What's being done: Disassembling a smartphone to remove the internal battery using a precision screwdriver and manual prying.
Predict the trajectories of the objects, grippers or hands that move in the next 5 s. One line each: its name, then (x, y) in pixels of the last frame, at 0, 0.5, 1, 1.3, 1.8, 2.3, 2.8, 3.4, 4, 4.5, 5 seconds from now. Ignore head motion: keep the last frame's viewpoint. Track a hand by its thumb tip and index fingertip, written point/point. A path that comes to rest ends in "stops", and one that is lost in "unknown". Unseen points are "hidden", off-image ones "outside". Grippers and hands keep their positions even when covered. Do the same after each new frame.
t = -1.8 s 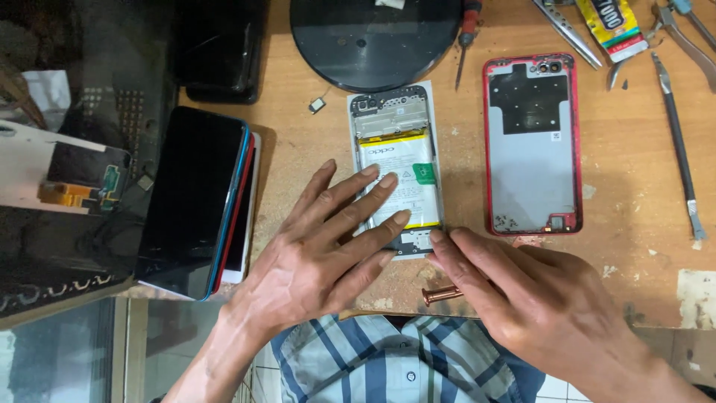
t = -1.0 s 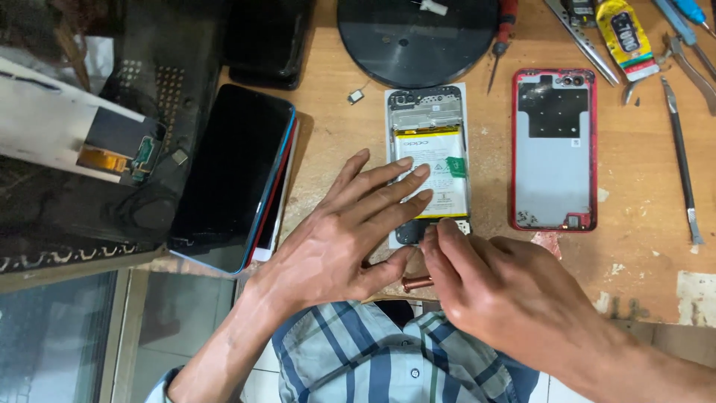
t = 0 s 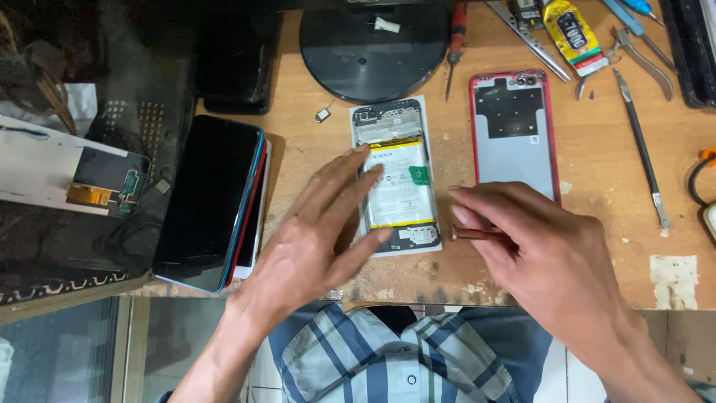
copper precision screwdriver: (477, 234) (433, 190) (443, 190) (457, 121) (429, 127) (431, 109) (481, 60) (460, 53) (480, 67) (446, 100) (436, 117)
silver motherboard cover plate: (387, 122) (387, 122) (387, 122) (387, 122) (384, 130) (385, 123) (413, 93) (393, 89) (382, 61) stops
left hand: (388, 237)/(378, 168) (391, 228)/(377, 157) (392, 229)/(378, 159) (389, 189)/(365, 112) (385, 172)/(353, 99) (384, 173)/(359, 103) (389, 172)/(361, 101) (358, 114)/(329, 58) (360, 69)/(349, 61) (369, 78)/(371, 65) (394, 182)/(351, 114)
right hand: (463, 222)/(452, 194) (431, 192)/(434, 175) (445, 194)/(440, 173) (458, 125)/(435, 96) (408, 145)/(407, 110) (407, 122)/(409, 108) (446, 77)/(441, 61) (425, 68)/(415, 53) (471, 68)/(460, 45) (435, 103)/(426, 98) (418, 136)/(418, 120)

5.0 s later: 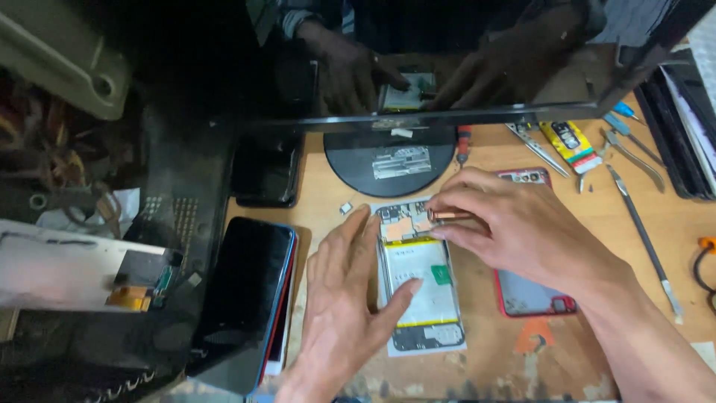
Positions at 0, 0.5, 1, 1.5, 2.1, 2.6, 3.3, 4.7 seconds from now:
copper precision screwdriver: (451, 216) (444, 214) (456, 231) (455, 267) (441, 255) (448, 246) (450, 245) (465, 280)
left hand: (416, 283)/(373, 218) (415, 281)/(375, 217) (431, 308)/(394, 222) (445, 358)/(405, 220) (449, 343)/(403, 222) (448, 348)/(401, 223) (449, 349)/(402, 226) (420, 306)/(414, 246)
right hand: (436, 234)/(434, 216) (435, 233)/(426, 208) (424, 276)/(473, 249) (440, 276)/(475, 284) (429, 294)/(471, 297) (431, 285)/(461, 299) (435, 280)/(471, 285) (452, 292)/(440, 251)

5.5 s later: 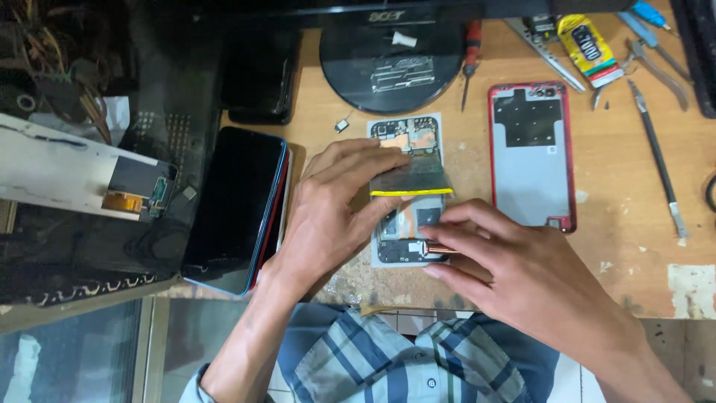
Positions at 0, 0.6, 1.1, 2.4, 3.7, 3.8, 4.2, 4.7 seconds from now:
copper precision screwdriver: (442, 249) (428, 258) (399, 272) (455, 207) (452, 170) (453, 161) (453, 159) (447, 162)
white phone battery with yellow edges: (411, 176) (414, 178) (415, 176) (411, 204) stops
left hand: (410, 200)/(404, 157) (400, 200)/(401, 158) (398, 198)/(401, 159) (371, 222)/(396, 171) (407, 241)/(401, 169) (406, 245)/(400, 170) stops
right hand: (433, 271)/(423, 234) (422, 272)/(426, 238) (407, 275)/(402, 244) (451, 206)/(448, 171) (449, 184)/(438, 159) (443, 173)/(441, 161) (439, 168)/(438, 162) (443, 173)/(439, 154)

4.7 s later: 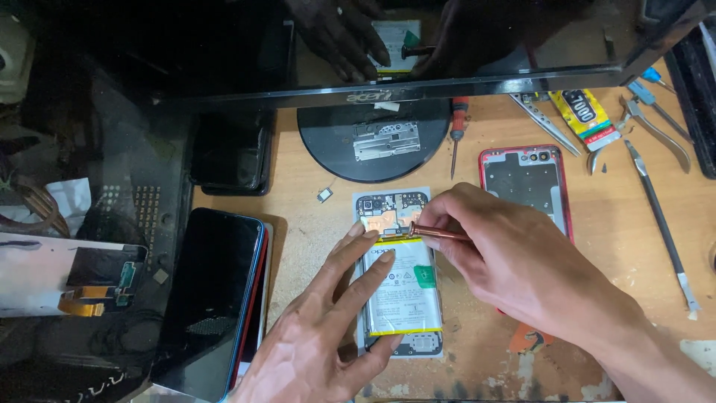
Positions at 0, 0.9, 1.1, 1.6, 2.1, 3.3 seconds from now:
copper precision screwdriver: (440, 233) (451, 241) (448, 252) (452, 243) (448, 237) (459, 267)
left hand: (395, 338)/(390, 255) (395, 341)/(390, 266) (394, 339)/(389, 265) (406, 337)/(389, 253) (425, 343)/(392, 248) (409, 355)/(385, 252)
right hand: (437, 245)/(430, 224) (430, 259)/(436, 225) (428, 272)/(452, 262) (433, 263)/(444, 266) (432, 249)/(458, 274) (421, 289)/(449, 301)

